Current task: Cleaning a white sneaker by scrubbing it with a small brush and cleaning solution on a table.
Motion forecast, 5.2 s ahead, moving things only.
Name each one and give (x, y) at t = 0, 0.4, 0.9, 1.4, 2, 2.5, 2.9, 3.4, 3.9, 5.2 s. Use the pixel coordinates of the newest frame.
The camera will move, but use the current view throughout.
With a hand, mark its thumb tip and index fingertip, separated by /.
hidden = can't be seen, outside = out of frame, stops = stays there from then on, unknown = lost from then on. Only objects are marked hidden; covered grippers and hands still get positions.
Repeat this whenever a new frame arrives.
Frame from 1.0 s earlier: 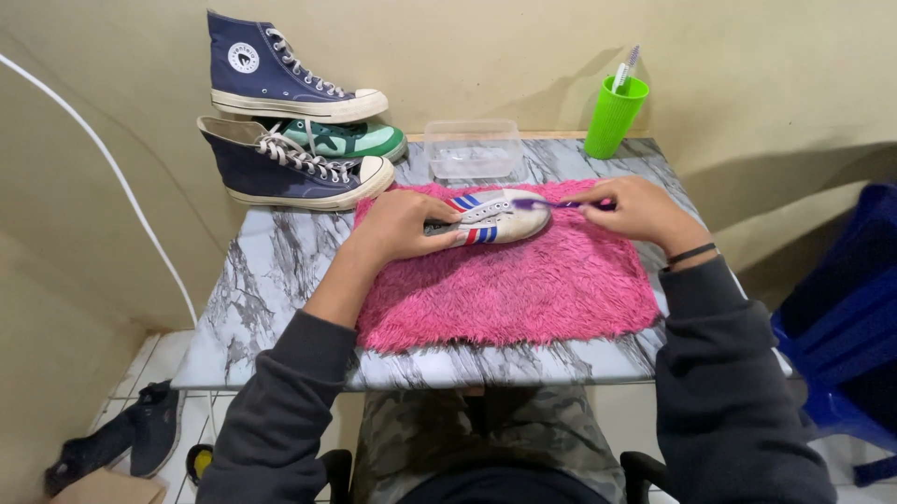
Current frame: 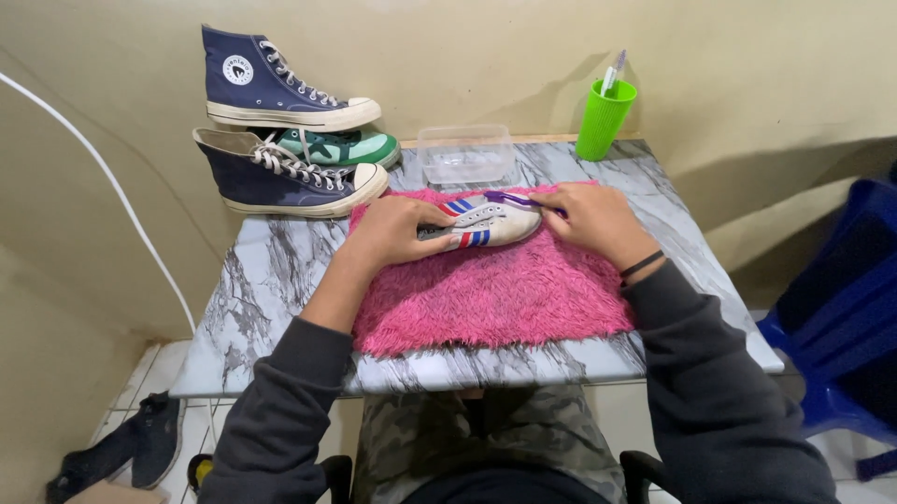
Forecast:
purple toothbrush: (530, 203) (517, 213) (509, 213) (533, 210) (518, 216) (508, 210) (507, 212) (506, 218) (510, 211) (549, 194)
right hand: (543, 215)/(531, 202) (539, 224)/(520, 212) (538, 219)/(520, 206) (552, 215)/(536, 205) (537, 215)/(527, 208) (531, 214)/(523, 203) (533, 216)/(521, 205) (535, 216)/(521, 205) (535, 217)/(523, 204) (574, 201)/(566, 194)

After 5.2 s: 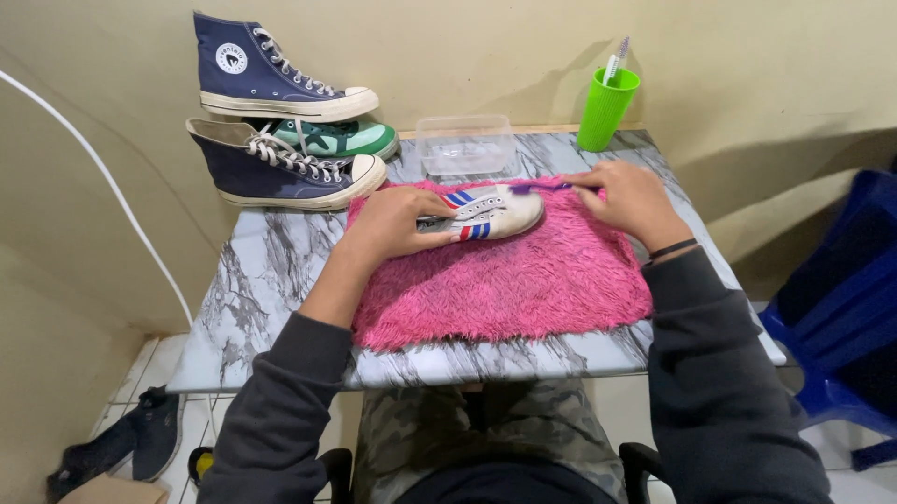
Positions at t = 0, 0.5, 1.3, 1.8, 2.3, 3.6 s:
purple toothbrush: (549, 186) (519, 189) (552, 208) (553, 211) (555, 206) (544, 217)
right hand: (576, 193)/(567, 185) (541, 196)/(540, 191) (570, 207)/(556, 198) (571, 208)/(563, 200) (572, 204)/(565, 194) (566, 219)/(556, 212)

